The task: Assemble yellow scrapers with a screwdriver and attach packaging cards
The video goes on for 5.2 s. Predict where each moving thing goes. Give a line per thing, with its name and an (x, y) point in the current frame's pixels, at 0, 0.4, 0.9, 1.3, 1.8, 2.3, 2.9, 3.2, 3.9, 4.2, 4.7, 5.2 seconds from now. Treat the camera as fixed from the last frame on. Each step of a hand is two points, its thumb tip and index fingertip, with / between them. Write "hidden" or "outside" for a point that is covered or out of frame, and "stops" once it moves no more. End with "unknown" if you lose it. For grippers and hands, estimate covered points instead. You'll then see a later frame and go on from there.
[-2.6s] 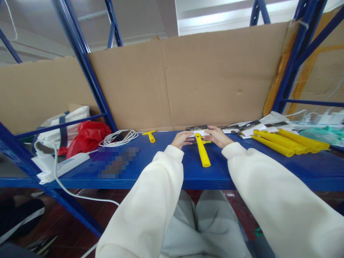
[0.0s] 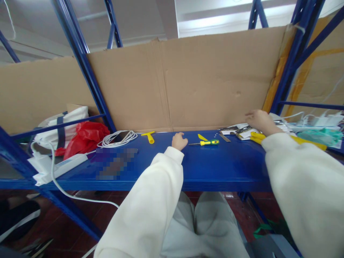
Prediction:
yellow T-shaped scraper handle: (150, 137) (150, 137) (151, 137) (169, 137) (175, 136) (179, 140) (185, 139) (187, 137) stops
metal scraper blade: (225, 138) (225, 138) (225, 138) (225, 138) (225, 138) (221, 135) (203, 132) stops
left hand: (186, 140)/(186, 134) (170, 141)/(165, 136) (162, 141)/(159, 139) (169, 137)/(166, 137) (177, 139)/(176, 132) (176, 143)/(174, 138) (182, 141)/(184, 138) (184, 140)/(187, 136) stops

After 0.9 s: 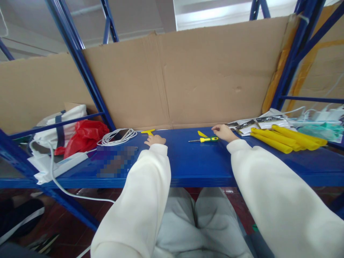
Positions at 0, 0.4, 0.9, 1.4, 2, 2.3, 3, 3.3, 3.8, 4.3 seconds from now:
yellow T-shaped scraper handle: (150, 135) (169, 134) (174, 133) (178, 137) (185, 135) (187, 134) stops
metal scraper blade: (224, 134) (224, 134) (224, 134) (221, 132) (202, 128) stops
left hand: (162, 139)/(158, 136) (169, 134)/(166, 134) (177, 136)/(175, 129) (175, 141)/(174, 136) (182, 139)/(184, 135) (184, 137)/(186, 133) stops
right hand: (215, 130)/(210, 130) (221, 131)/(221, 132) (218, 131)/(227, 132) (220, 132)/(226, 131) (207, 130)/(208, 131) (204, 131)/(206, 132) (201, 130)/(206, 131) (200, 132)/(206, 133) (198, 130)/(206, 132) (198, 130)/(206, 132)

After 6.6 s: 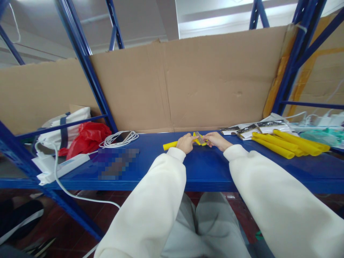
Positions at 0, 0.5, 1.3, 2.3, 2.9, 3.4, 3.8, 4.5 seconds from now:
small yellow clamp plate: hidden (203, 137) (203, 138) (205, 134) (211, 133) (209, 138) (209, 141) (209, 135)
yellow and green screwdriver: (204, 144) (208, 143) (232, 142) stops
right hand: (199, 139)/(202, 141) (207, 145)/(204, 142) (206, 138)/(206, 139) (208, 133)/(206, 134) (203, 129)/(207, 129) (195, 139)/(202, 138) (198, 138)/(203, 139) (202, 134)/(204, 136)

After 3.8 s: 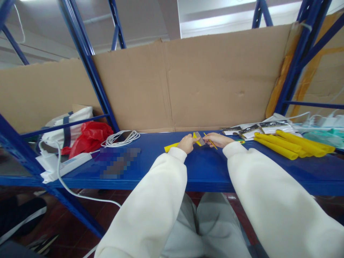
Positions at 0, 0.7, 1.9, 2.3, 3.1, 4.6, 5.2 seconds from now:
small yellow clamp plate: (211, 141) (211, 135) (205, 140) (206, 142) (203, 142) (205, 137) (205, 136)
right hand: (199, 138)/(204, 139) (203, 134)/(206, 136) (198, 139)/(203, 140) (197, 139)/(203, 140) (199, 139)/(202, 140) (197, 133)/(203, 137) (198, 130)/(204, 136)

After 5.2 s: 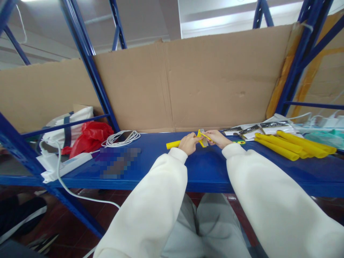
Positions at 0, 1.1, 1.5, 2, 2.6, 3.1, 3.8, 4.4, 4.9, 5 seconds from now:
small yellow clamp plate: (206, 136) (207, 130) (202, 136) (201, 137) (201, 137) (201, 138) (202, 140) (204, 143) stops
left hand: (196, 141)/(203, 138) (193, 142)/(196, 134) (195, 143)/(195, 130) (196, 143)/(197, 130) (196, 143)/(196, 130) (196, 142)/(200, 138) (196, 144)/(200, 138) (198, 146)/(204, 142) stops
right hand: (198, 130)/(205, 136) (204, 129)/(206, 130) (199, 134)/(201, 136) (196, 134)/(201, 137) (200, 135)/(203, 135) (201, 133)/(203, 132) (222, 138)/(217, 134) (218, 138)/(214, 139) (212, 141)/(211, 142) (209, 138)/(208, 139)

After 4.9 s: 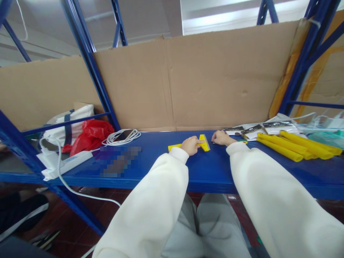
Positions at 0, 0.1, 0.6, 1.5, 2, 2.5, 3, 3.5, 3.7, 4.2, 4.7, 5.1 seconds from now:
yellow T-shaped scraper handle: (187, 146) (187, 146) (187, 146) (185, 144) (184, 144) (183, 146) (184, 147) (183, 147) (184, 147) (185, 136) (186, 146) (186, 148)
metal scraper blade: (207, 142) (207, 142) (208, 144) (205, 137) hidden hidden hidden hidden hidden (188, 115) hidden hidden
small yellow clamp plate: (204, 143) (204, 143) (205, 143) (202, 137) (200, 136) (199, 142) (199, 144) (200, 144) (200, 143) (188, 119) (191, 132) (192, 133)
left hand: (198, 146)/(204, 142) (198, 146)/(204, 142) (198, 146)/(204, 143) (196, 141)/(202, 137) (194, 140)/(198, 131) (193, 145)/(198, 138) (196, 147)/(200, 143) (197, 147)/(200, 143) (198, 146)/(201, 141) (195, 123)/(189, 129) (195, 137)/(194, 137) (196, 140)/(195, 139)
right hand: (213, 140)/(212, 142) (210, 137)/(210, 139) (202, 135)/(204, 137) (203, 131)/(203, 130) (198, 139)/(200, 140) (197, 139)/(202, 142) (220, 139)/(216, 137) (220, 139)/(216, 140) (221, 140)/(216, 141) (207, 132)/(206, 131) (200, 134)/(203, 132) (197, 137)/(200, 134)

